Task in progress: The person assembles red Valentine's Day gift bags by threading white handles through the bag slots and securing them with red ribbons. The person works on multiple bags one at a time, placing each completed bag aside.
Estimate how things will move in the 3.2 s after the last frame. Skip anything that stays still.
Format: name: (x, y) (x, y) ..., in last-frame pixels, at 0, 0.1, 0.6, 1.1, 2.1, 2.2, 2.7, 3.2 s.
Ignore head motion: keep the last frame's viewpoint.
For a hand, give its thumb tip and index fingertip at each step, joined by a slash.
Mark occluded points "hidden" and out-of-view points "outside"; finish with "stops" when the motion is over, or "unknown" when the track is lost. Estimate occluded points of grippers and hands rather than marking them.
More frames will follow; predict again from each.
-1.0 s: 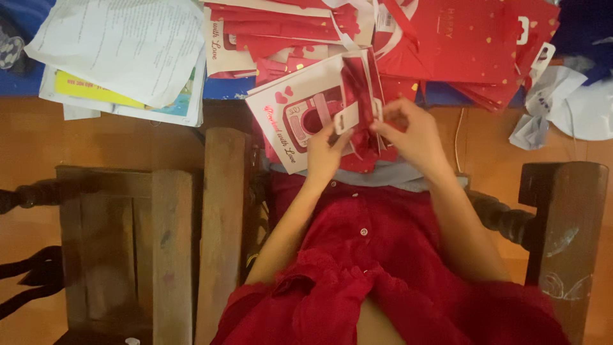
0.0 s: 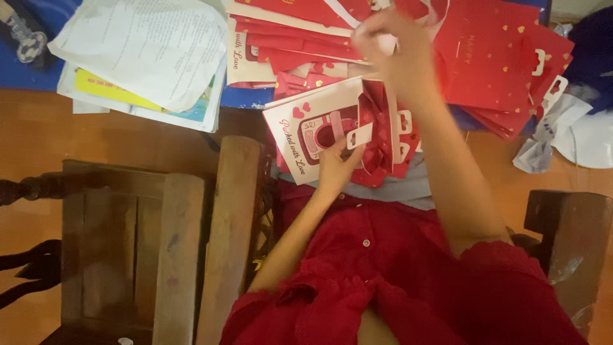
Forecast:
white ribbon handle: (387, 43) (389, 73) (396, 198) (374, 182) (340, 133) (338, 129) (343, 139) (347, 161)
left hand: (364, 144)/(362, 135) (364, 144)/(362, 134) (363, 142)/(363, 135) (366, 153)/(368, 139) (346, 129)/(348, 128) (336, 125)/(338, 125) (342, 139)/(334, 141) (335, 170)/(335, 168)
right hand: (366, 38)/(373, 33) (445, 35)/(448, 28) (384, 144)/(385, 138) (376, 149)/(377, 144) (380, 150)/(383, 142) (383, 145)/(384, 140) (382, 136)/(387, 132) (385, 135)/(388, 132)

